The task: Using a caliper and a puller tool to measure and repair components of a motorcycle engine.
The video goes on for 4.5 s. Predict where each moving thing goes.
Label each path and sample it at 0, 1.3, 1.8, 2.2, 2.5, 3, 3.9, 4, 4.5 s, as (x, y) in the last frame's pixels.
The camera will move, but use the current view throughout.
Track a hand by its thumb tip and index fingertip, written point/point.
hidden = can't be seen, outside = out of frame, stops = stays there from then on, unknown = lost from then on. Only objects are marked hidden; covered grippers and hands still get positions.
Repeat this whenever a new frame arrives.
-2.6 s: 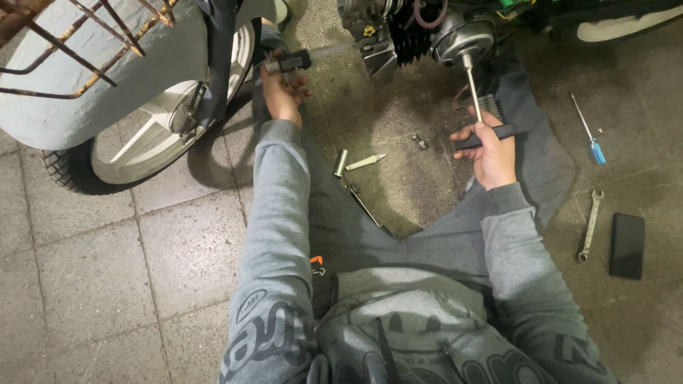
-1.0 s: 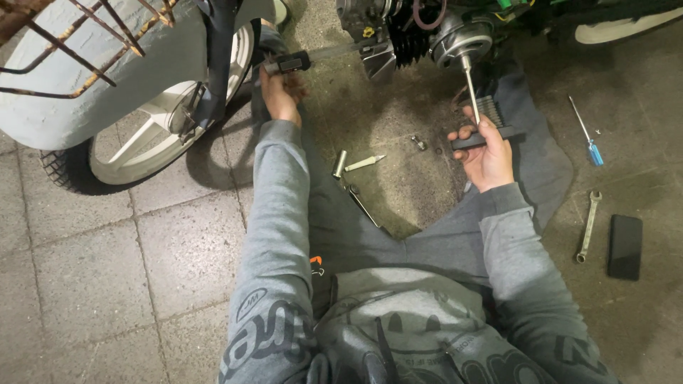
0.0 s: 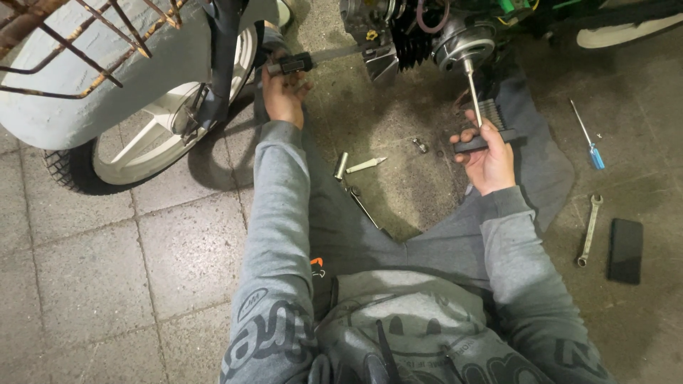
left hand: (282, 76)/(271, 54) (275, 72)/(274, 55) (279, 71)/(271, 53) (278, 74)/(271, 53) (281, 79)/(270, 51) (272, 74)/(271, 51) stops

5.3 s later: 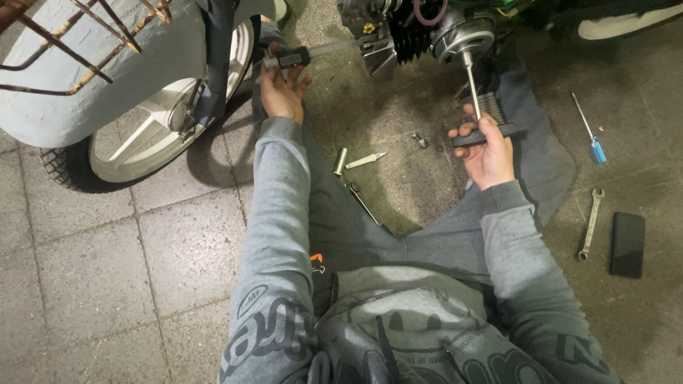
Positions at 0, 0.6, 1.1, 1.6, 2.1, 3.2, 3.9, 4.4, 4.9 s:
digital caliper: (307, 54) (307, 54) (307, 55) (307, 55) (306, 55) (307, 55) (308, 55) (299, 61) (231, 166)
black T-handle socket wrench: (478, 115) (477, 114) (478, 114) (478, 113) (478, 113) (478, 113) (479, 113) (488, 109) (501, 112)
left hand: (268, 69)/(269, 49) (270, 68)/(271, 49) (272, 69)/(269, 52) (272, 70)/(270, 51) (271, 67)/(269, 51) (267, 67)/(272, 49) (264, 66)/(276, 53) (261, 78)/(256, 71) (194, 188)/(205, 174)
right hand: (484, 118)/(468, 108) (482, 120)/(469, 108) (480, 120)/(469, 108) (479, 120)/(469, 109) (479, 120)/(469, 108) (479, 120)/(469, 108) (477, 122)/(469, 108) (481, 129)/(481, 109) (468, 135)/(472, 112)

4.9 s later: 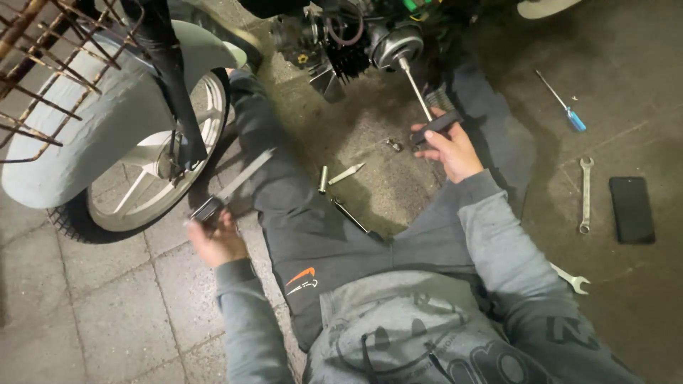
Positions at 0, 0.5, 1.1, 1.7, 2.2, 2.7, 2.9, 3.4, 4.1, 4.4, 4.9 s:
digital caliper: (224, 196) (224, 225) (229, 226) (262, 191) (220, 218) stops
left hand: (187, 221)/(197, 207) (205, 249)/(208, 245) (232, 251)/(226, 249) (258, 212)/(240, 213) (275, 245)/(262, 232) (279, 311)/(280, 294) (284, 291)/(284, 273) (270, 265)/(262, 249) (301, 305)/(302, 279) (315, 316)/(317, 293) (315, 260)/(309, 245)
right hand: (430, 134)/(433, 111) (429, 139)/(428, 120) (395, 194)/(391, 176) (427, 171)/(425, 164) (415, 172)/(406, 159) (489, 179)/(484, 177) (487, 205)/(483, 203) (524, 204)/(520, 201) (375, 187)/(371, 176) (385, 178)/(377, 164) (402, 244)/(393, 236)

